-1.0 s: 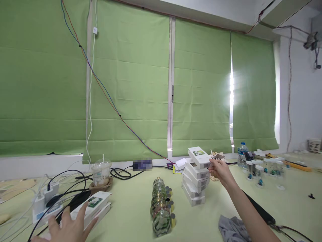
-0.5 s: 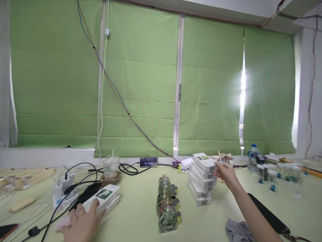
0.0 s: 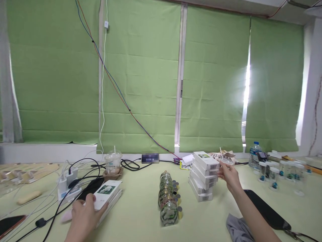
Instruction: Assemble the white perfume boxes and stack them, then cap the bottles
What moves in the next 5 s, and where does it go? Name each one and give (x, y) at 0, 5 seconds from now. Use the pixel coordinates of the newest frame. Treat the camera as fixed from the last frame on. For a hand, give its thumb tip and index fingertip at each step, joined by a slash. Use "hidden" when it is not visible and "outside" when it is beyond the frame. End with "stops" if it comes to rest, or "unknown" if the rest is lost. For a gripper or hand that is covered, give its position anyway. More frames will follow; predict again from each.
white perfume box with dark green picture: (105, 194) (168, 227)
white cardboard insert: (188, 159) (166, 197)
left hand: (105, 199)/(95, 200) (159, 232)/(164, 236)
right hand: (218, 161)/(221, 165) (173, 204)/(169, 194)

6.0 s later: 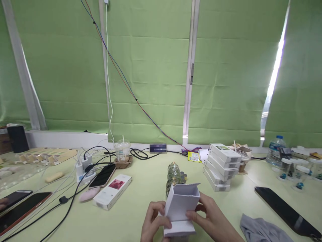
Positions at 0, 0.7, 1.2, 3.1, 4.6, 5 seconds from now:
white perfume box with dark green picture: (180, 231) (179, 232) (178, 225) (225, 146) (228, 148) (228, 148)
white perfume box with pink picture: (113, 191) (113, 191) (113, 191) (116, 192) hidden (127, 197)
white cardboard insert: (182, 202) (180, 208) (177, 214) hidden hidden hidden
white cardboard insert: (203, 155) (203, 155) (203, 155) (203, 155) (197, 148) (183, 139)
left hand: (167, 226)/(171, 231) (167, 227)/(172, 231) (166, 226)/(171, 230) (112, 202)/(112, 193) unknown
right hand: (186, 211)/(182, 199) (187, 211)/(185, 198) (183, 210)/(179, 214) (224, 145)/(225, 146) (196, 150)/(200, 150) (184, 145)/(189, 138)

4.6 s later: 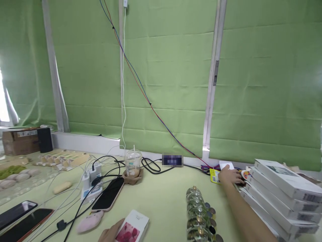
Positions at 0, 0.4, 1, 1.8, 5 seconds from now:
white cardboard insert: (226, 166) (211, 155) outside hidden hidden
right hand: (224, 167)/(228, 167) (209, 161)/(216, 152) outside/(274, 227) outside unknown

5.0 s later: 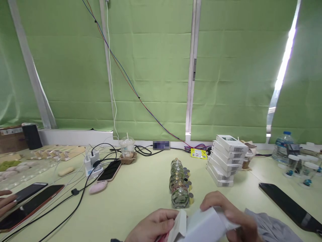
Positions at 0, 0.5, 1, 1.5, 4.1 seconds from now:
white perfume box with pink picture: (174, 231) (181, 230) (181, 226) (189, 229) (232, 135)
white cardboard insert: (205, 227) (203, 225) (196, 220) (190, 215) hidden
left hand: (176, 223)/(186, 218) (178, 222)/(186, 212) (177, 217)/(180, 200) (180, 239)/(175, 217) unknown
right hand: (231, 233)/(227, 205) outside/(202, 236) (188, 241)/(178, 234) (192, 240)/(185, 227) (254, 134)/(242, 137)

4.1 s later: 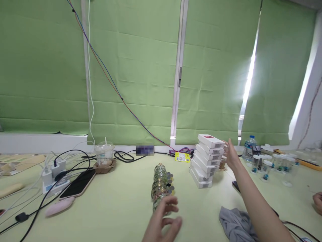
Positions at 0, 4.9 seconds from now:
row of glass perfume bottles: (160, 187) (156, 171)
right hand: (228, 140)/(219, 142) (162, 199)/(163, 169)

